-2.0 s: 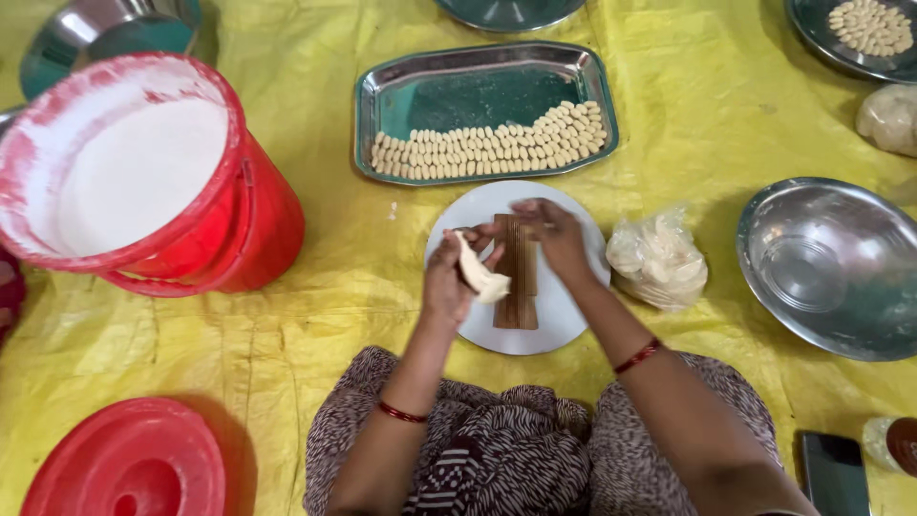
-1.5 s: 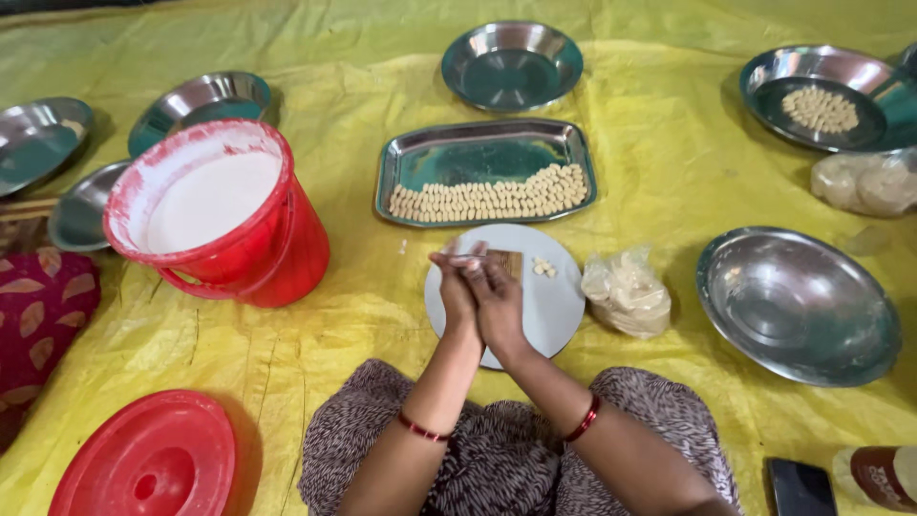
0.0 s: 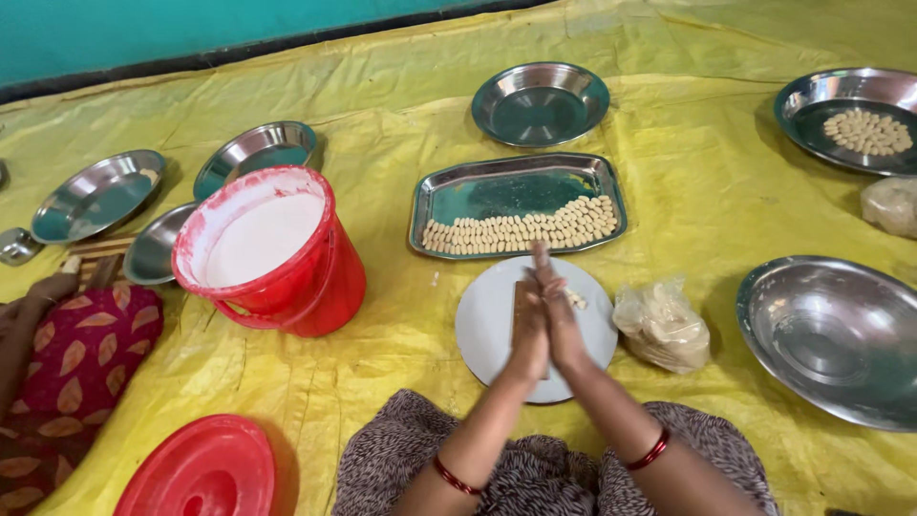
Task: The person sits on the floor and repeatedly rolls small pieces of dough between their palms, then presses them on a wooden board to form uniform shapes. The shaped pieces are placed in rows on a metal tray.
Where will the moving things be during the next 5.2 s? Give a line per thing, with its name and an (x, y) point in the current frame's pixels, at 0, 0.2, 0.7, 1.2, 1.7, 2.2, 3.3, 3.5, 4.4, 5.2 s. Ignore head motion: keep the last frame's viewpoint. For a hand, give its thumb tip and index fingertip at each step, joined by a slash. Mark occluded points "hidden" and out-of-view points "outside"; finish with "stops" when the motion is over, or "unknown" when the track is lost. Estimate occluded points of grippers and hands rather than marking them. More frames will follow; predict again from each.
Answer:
large dough lump: hidden (514, 295) (542, 366) (577, 315) (507, 326) (486, 354) (487, 344) (489, 347) (491, 355) (484, 365)
left hand: (531, 287)/(555, 284) (513, 271)/(486, 231) (546, 273)/(516, 239) (583, 343)/(564, 287) (507, 267)/(472, 255) (517, 313)/(516, 334) (496, 303)/(506, 317) (498, 307)/(509, 296) (519, 323)/(523, 325) (508, 326)/(510, 334)
right hand: (558, 285)/(547, 250) (533, 303)/(523, 280) (579, 277)/(530, 262) (584, 259)/(559, 243) (509, 316)/(504, 299) (524, 319)/(520, 311) (592, 300)/(595, 307) (588, 314)/(597, 310) (525, 317)/(522, 310) (528, 326)/(537, 334)

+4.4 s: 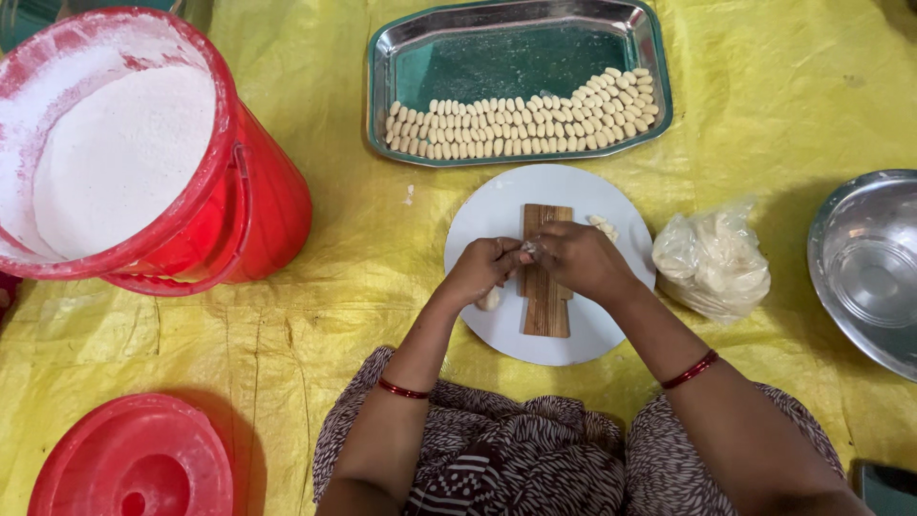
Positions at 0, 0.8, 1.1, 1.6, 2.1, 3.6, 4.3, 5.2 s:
large dough lump: (490, 297) (480, 305) (486, 294) (485, 296) (479, 297) (484, 289) (504, 276) (476, 303)
left hand: (528, 258)/(531, 256) (511, 258)/(512, 266) (518, 248)/(522, 253) (520, 253)/(505, 205) (516, 261)/(507, 231) (511, 251)/(510, 261) (507, 229)/(517, 213) (520, 265)/(516, 276)
right hand: (541, 255)/(537, 245) (544, 267)/(552, 274) (615, 249)/(624, 260) (542, 265)/(536, 246) (544, 246)/(536, 239) (608, 203)/(581, 221) (563, 241)/(558, 226) (535, 270)/(527, 258)

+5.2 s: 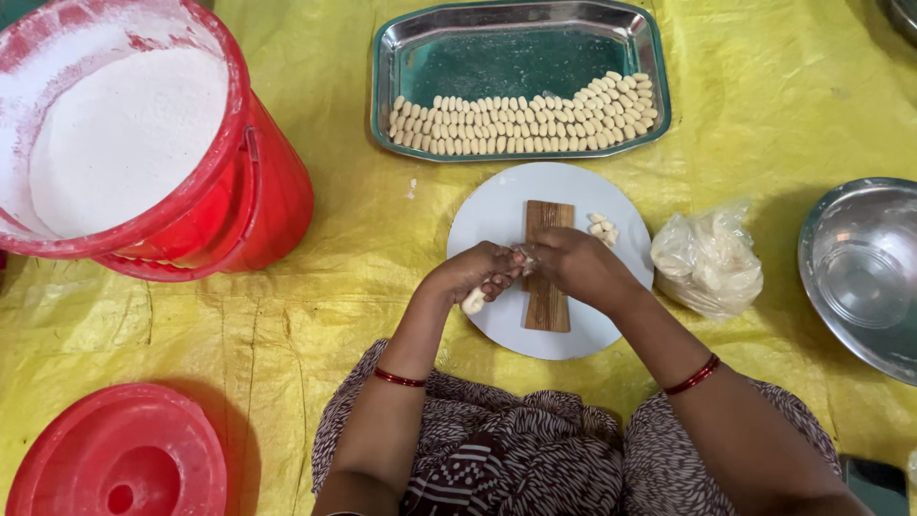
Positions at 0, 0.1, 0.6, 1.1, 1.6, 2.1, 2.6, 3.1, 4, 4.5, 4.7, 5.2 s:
large dough lump: (476, 298) (474, 301) (478, 267) (492, 268) (496, 283) (491, 287) (484, 287) (472, 242) (493, 285) (488, 288) (491, 286) (485, 251)
left hand: (520, 262)/(516, 272) (523, 264)/(517, 280) (493, 208)/(493, 232) (505, 213)/(523, 220) (509, 225)/(528, 236) (526, 250)/(523, 275) (522, 250)/(520, 262) (479, 198)/(495, 215) (537, 247)/(539, 267) (524, 252)/(516, 272) (528, 258)/(523, 273) (494, 215)/(494, 239)
right hand: (537, 265)/(530, 253) (538, 271)/(534, 262) (621, 207)/(616, 213) (618, 217)/(637, 218) (525, 269)/(521, 247) (539, 262)/(520, 240) (535, 254)/(529, 260) (628, 228)/(632, 224) (548, 253)/(541, 237) (533, 272)/(543, 257) (533, 272)/(534, 267) (630, 228)/(634, 232)

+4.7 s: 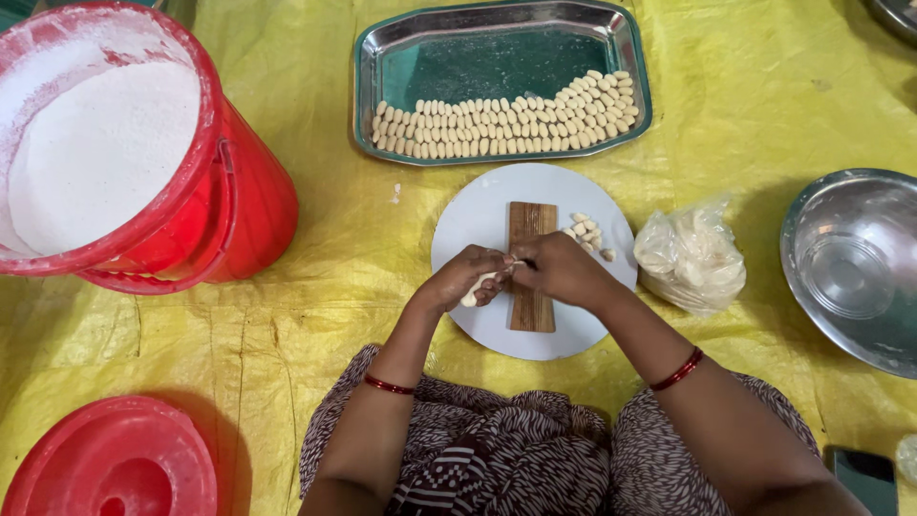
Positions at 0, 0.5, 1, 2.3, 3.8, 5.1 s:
large dough lump: (474, 290) (466, 255) (483, 272) (476, 292) (486, 281) (462, 247)
left hand: (510, 260)/(506, 275) (476, 219)/(476, 242) (501, 235)/(510, 220) (513, 268)/(506, 285) (514, 244)/(522, 261) (480, 250)/(427, 204)
right hand: (515, 274)/(517, 269) (612, 227)/(617, 231) (593, 233)/(597, 220) (523, 282)/(524, 282) (521, 252)/(518, 242) (545, 273)/(550, 265)

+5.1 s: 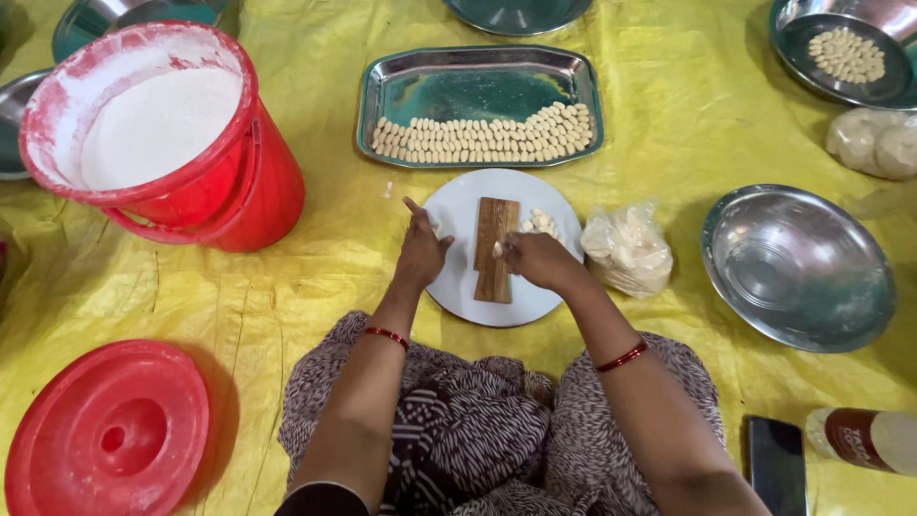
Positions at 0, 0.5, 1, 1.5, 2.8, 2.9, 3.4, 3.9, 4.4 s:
small dough piece: (497, 249) (469, 255) hidden hidden hidden (486, 271) (463, 262) (539, 191) (504, 224)
left hand: (452, 239)/(410, 198) (453, 203)/(488, 193) (455, 225)/(501, 207) (461, 222)/(514, 195) (461, 204)/(504, 223) (455, 212)/(511, 214) (418, 207)/(473, 196) (495, 239)/(492, 224) (493, 292)/(472, 232)
right hand: (503, 257)/(510, 254) (481, 257)/(494, 248) (455, 246)/(454, 187) (444, 262)/(441, 189) (467, 228)/(446, 192) (522, 194)/(451, 197) (473, 264)/(470, 246) (539, 202)/(538, 182) (499, 225)/(504, 219)

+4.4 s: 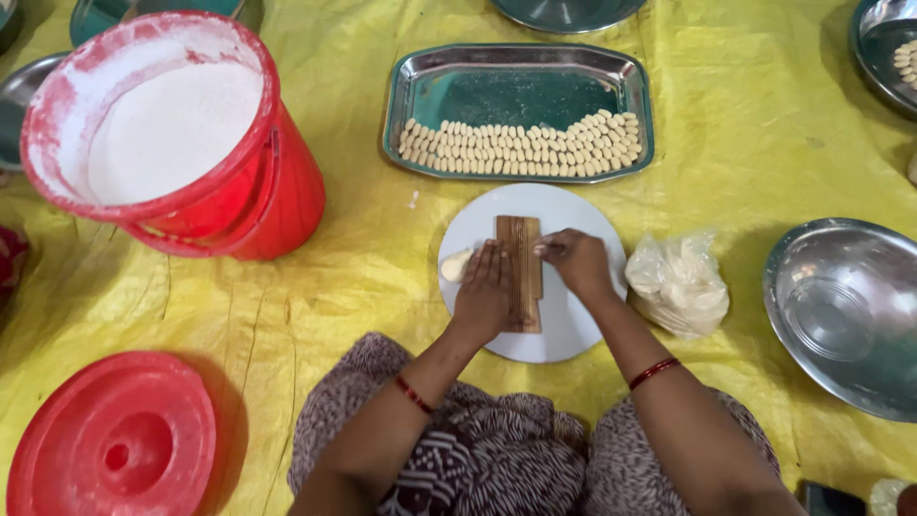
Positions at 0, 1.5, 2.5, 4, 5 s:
wooden board: (520, 274) (505, 250) stops
small dough piece: (540, 249) (516, 224) (432, 122) stops
left hand: (524, 322)/(503, 255) (489, 221)/(482, 209) (472, 214)/(475, 213) (501, 219)/(507, 232) (441, 212)/(499, 184)
right hand: (535, 250)/(540, 243) (530, 222)/(538, 214) (442, 124)/(440, 119) (604, 287)/(621, 283) (450, 293)/(452, 219)

